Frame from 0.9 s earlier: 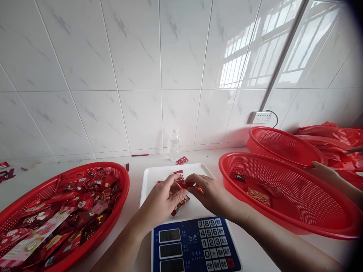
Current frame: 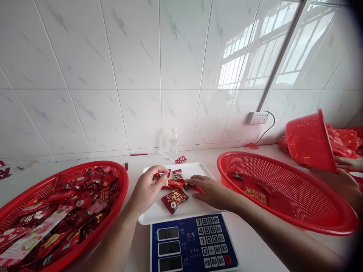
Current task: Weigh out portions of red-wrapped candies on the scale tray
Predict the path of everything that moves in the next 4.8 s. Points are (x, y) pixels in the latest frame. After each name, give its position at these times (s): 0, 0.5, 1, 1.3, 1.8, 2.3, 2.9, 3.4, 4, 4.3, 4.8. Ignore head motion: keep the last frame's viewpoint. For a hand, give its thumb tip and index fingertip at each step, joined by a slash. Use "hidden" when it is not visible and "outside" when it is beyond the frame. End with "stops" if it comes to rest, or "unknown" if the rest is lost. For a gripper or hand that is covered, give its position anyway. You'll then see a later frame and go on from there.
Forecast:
small bright red candy: (199, 189) (194, 198) (195, 199) (195, 196) (190, 192) (190, 192) (190, 192) hidden hidden hidden hidden
small red and white candy: (163, 175) (164, 175) (166, 178) (166, 177) (173, 179) (180, 180) (181, 181) (184, 191) (190, 201) stops
left hand: (167, 174)/(169, 174) (168, 175)/(170, 174) (170, 179)/(173, 177) (170, 178)/(173, 175) (173, 181)/(175, 173) (176, 177)/(175, 187) (174, 175)/(174, 185) (178, 198)/(178, 186) (182, 200)/(178, 185) (184, 199)/(178, 182) (182, 202)/(179, 186)
right hand: (193, 194)/(186, 182) (192, 192)/(187, 185) (190, 186)/(184, 183) (195, 199)/(184, 184) (183, 181)/(179, 181) (182, 182)/(189, 191) (184, 180)/(188, 190) (186, 189)/(185, 186) (190, 200)/(183, 194) (192, 187)/(186, 181) (198, 192)/(190, 184)

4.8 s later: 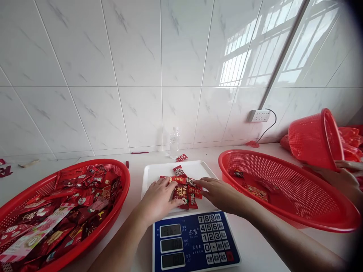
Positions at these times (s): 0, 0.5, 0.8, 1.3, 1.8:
left hand: (185, 200)/(180, 184) (186, 196)/(181, 184) (186, 195)/(180, 189) (186, 199)/(182, 190) (183, 198)/(178, 199)
right hand: (200, 190)/(192, 182) (187, 177)/(174, 172) (190, 178)/(179, 172) (188, 181)/(181, 178) (189, 182)/(183, 181)

